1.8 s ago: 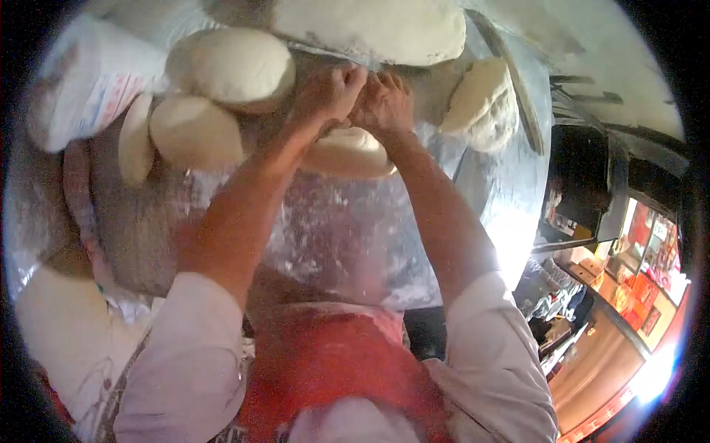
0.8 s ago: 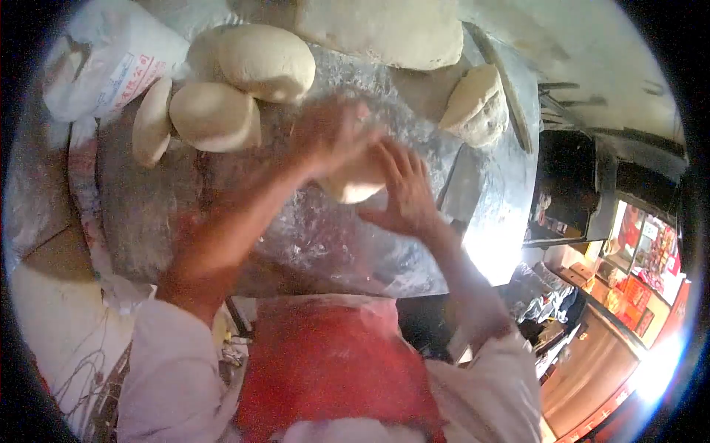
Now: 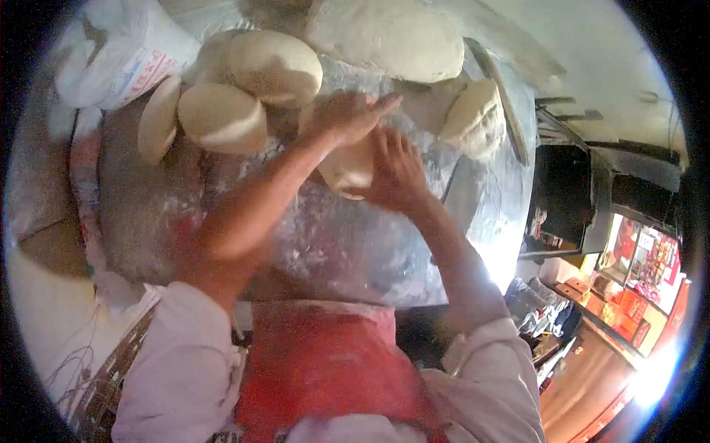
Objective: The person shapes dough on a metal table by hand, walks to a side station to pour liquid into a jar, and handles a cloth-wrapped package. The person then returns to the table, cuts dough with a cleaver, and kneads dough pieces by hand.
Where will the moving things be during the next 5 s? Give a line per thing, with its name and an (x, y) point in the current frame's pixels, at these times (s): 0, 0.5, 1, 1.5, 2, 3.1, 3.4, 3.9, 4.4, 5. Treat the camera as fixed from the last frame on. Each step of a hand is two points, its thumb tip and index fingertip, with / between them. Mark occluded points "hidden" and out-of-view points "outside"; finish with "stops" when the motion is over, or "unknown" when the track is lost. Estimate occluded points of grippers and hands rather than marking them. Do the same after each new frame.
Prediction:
smooth oblong dough loaf: (342, 155) (314, 189) (380, 258) (385, 261) (217, 260) (179, 219) (266, 204) (337, 200) (338, 184) (322, 203)
left hand: (388, 114)/(372, 112) (310, 188)/(300, 154) (387, 269)/(390, 243) (394, 268)/(392, 244) (201, 267)/(191, 246) (154, 193)/(150, 179) (198, 188)/(176, 107) (349, 164)/(329, 131) (352, 141)/(346, 120) (350, 197)/(347, 170)
right hand: (351, 185)/(375, 126) (307, 234)/(337, 179) (375, 297)/(405, 257) (370, 296)/(409, 269) (208, 295)/(216, 260) (158, 227)/(168, 191) (264, 257)/(261, 207) (393, 192)/(402, 177) (342, 111)/(356, 104) (345, 199)/(344, 168)

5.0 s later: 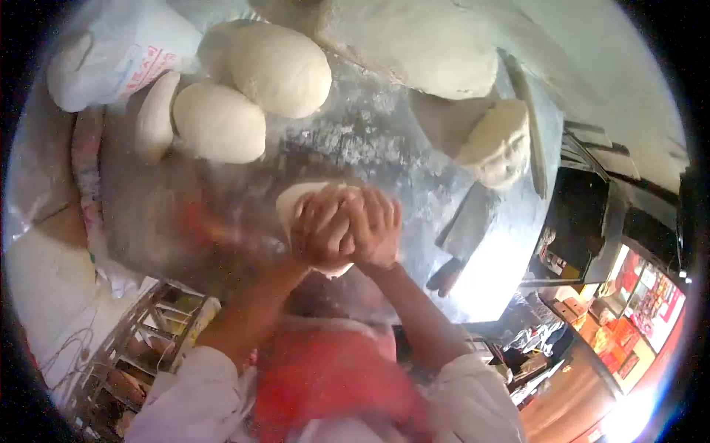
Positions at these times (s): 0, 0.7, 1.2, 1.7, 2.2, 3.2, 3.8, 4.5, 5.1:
smooth oblong dough loaf: (324, 225) (340, 245) (347, 171) (341, 190) (339, 203) (305, 280) (247, 277) (144, 193) (144, 193)
left hand: (353, 228)/(352, 200) (332, 252)/(332, 229) (360, 121)/(350, 106) (356, 205)/(359, 176) (376, 178)/(355, 150) (279, 308)/(259, 289) (191, 270)/(176, 241) (266, 260)/(271, 243) (329, 246)/(328, 233)
right hand: (349, 224)/(350, 193) (337, 274)/(347, 246) (335, 157)/(356, 114) (354, 205)/(360, 179) (346, 231)/(370, 181) (353, 330)/(366, 307) (257, 290)/(266, 268) (450, 172)/(488, 163) (502, 129)/(500, 128)

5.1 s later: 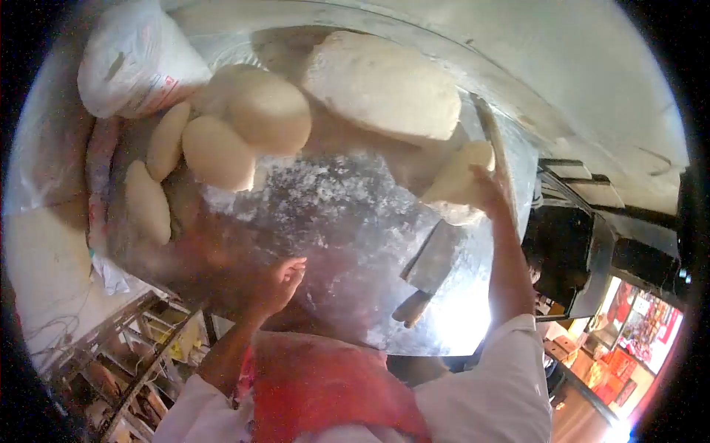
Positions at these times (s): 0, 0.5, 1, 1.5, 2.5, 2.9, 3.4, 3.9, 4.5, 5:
rough dough chunk: (460, 184) (355, 249) (340, 268) (364, 281) (355, 274) (359, 271) (322, 247) (321, 250) (321, 265) (321, 265)
large round dough ball: (268, 112) (268, 112) (268, 112) (268, 112) (268, 112) (268, 112) (268, 112) (268, 112) (265, 103) (250, 71)
cleaver with wooden handle: (435, 257) (435, 257) (435, 257) (435, 257) (435, 257) (435, 257) (435, 257) (435, 257) (426, 265) (420, 253)
left hand: (301, 270)/(302, 259) (329, 253)/(334, 229) (310, 313)/(323, 287) (302, 289)/(306, 272) (323, 279)/(330, 275) (325, 275)/(333, 270) (301, 268)/(292, 236) (299, 227)/(296, 202) (302, 148)/(315, 129) (258, 56)/(259, 50)
right hand: (468, 169)/(469, 168) (371, 264)/(390, 234) (364, 279)/(367, 268) (383, 299)/(377, 286) (362, 285)/(379, 267) (366, 279)/(383, 264) (332, 262)/(345, 249) (343, 268)/(356, 254) (418, 308)/(438, 288) (408, 288)/(413, 287)

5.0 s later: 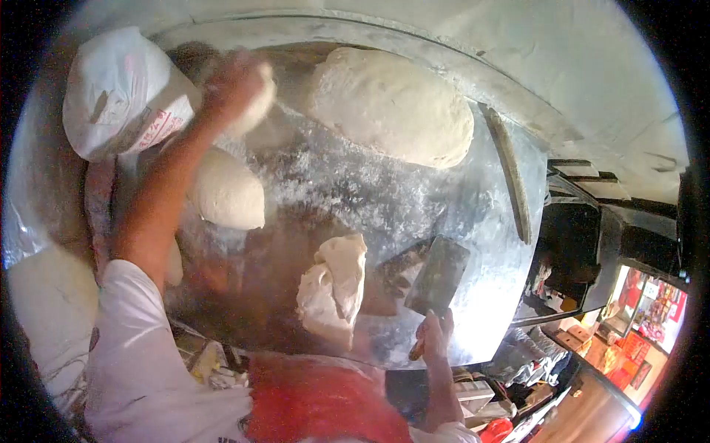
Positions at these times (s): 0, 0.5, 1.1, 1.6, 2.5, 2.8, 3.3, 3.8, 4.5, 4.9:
rough dough chunk: (334, 288) (334, 288) (334, 288) (334, 288) (334, 288) (334, 288) (338, 284) (333, 290) (341, 275) (339, 274)
large round dough ball: (246, 96) (211, 75) stops
cleaver with wooden handle: (438, 276) (399, 149) (364, 80) (343, 83) (463, 258) (469, 249) stops
small dough wedge: hidden hidden hidden (315, 130) (332, 299) (330, 312) hidden hidden hidden hidden
left hand: (253, 80)/(254, 73) (324, 67)/(321, 55) (342, 76)/(338, 60) (309, 152)/(301, 128) (358, 280)/(348, 246) (332, 286)/(311, 253) (335, 318)/(318, 293) (348, 288)/(350, 261) (355, 289)/(354, 262) (349, 302)/(344, 274)
right hand: (429, 312)/(433, 309) (391, 212)/(401, 201) (350, 121)/(364, 112) (334, 123)/(346, 98) (452, 305)/(459, 295) (390, 305)/(399, 280) (340, 309)/(346, 282) (318, 292)/(332, 257) (321, 298)/(320, 274) (316, 314)/(313, 291)

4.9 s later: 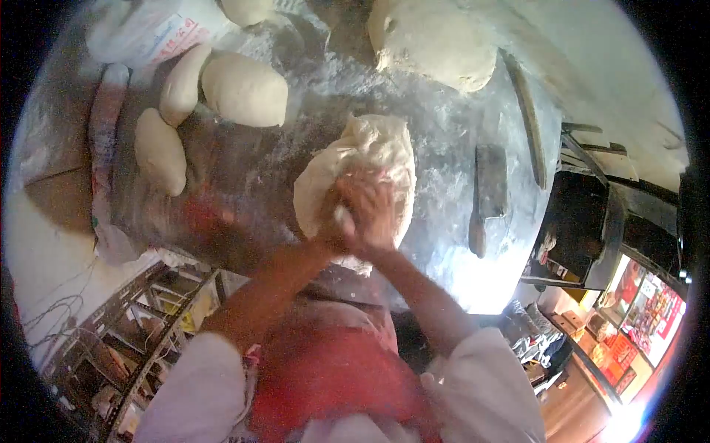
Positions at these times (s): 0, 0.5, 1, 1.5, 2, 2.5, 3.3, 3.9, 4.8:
rough dough chunk: (358, 192) (352, 203) (355, 188) (357, 185) (362, 186) (357, 179) (369, 173) (371, 183) (373, 156)
left hand: (370, 217)/(367, 184) (391, 181)/(394, 142) (390, 179)/(391, 138) (394, 208)/(395, 178) (353, 196)/(354, 166) (336, 143)/(334, 123) (429, 56)/(405, 61) (337, 252)/(334, 235) (401, 91)/(393, 83)
right hand: (337, 219)/(338, 189) (352, 154)/(360, 125) (373, 140)/(375, 116) (368, 201)/(370, 176) (324, 184)/(322, 158) (322, 137)/(327, 110) (407, 86)/(422, 81) (334, 273)/(336, 267) (412, 101)/(423, 92)

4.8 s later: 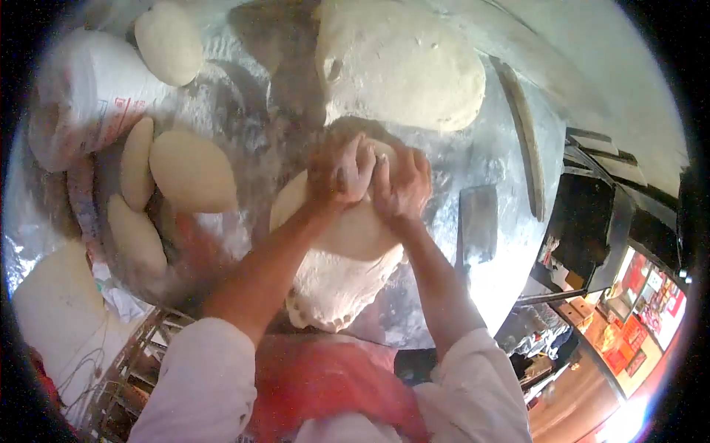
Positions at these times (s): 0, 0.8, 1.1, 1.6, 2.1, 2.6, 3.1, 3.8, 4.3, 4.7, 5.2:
rough dough chunk: (338, 235) (337, 247) (341, 246) (337, 275) (346, 248) (335, 241) (340, 252) (338, 210) (317, 263) (329, 207) (330, 267)
left hand: (366, 147)/(357, 133) (374, 148)/(365, 142) (381, 136)/(371, 130) (355, 260)/(353, 250) (389, 151)/(371, 145) (343, 234)/(346, 210) (373, 202)/(357, 177) (361, 165)/(350, 142) (328, 278)/(321, 248) (350, 168)/(334, 144) (351, 290)/(341, 261)
right hand: (378, 160)/(394, 141) (374, 163)/(392, 143) (381, 144)/(395, 129) (352, 263)/(363, 231) (352, 208)/(377, 175) (346, 239)/(356, 217) (335, 256)/(363, 229) (347, 180)/(367, 139) (332, 278)/(340, 255) (342, 188)/(352, 140) (352, 285)/(356, 267)

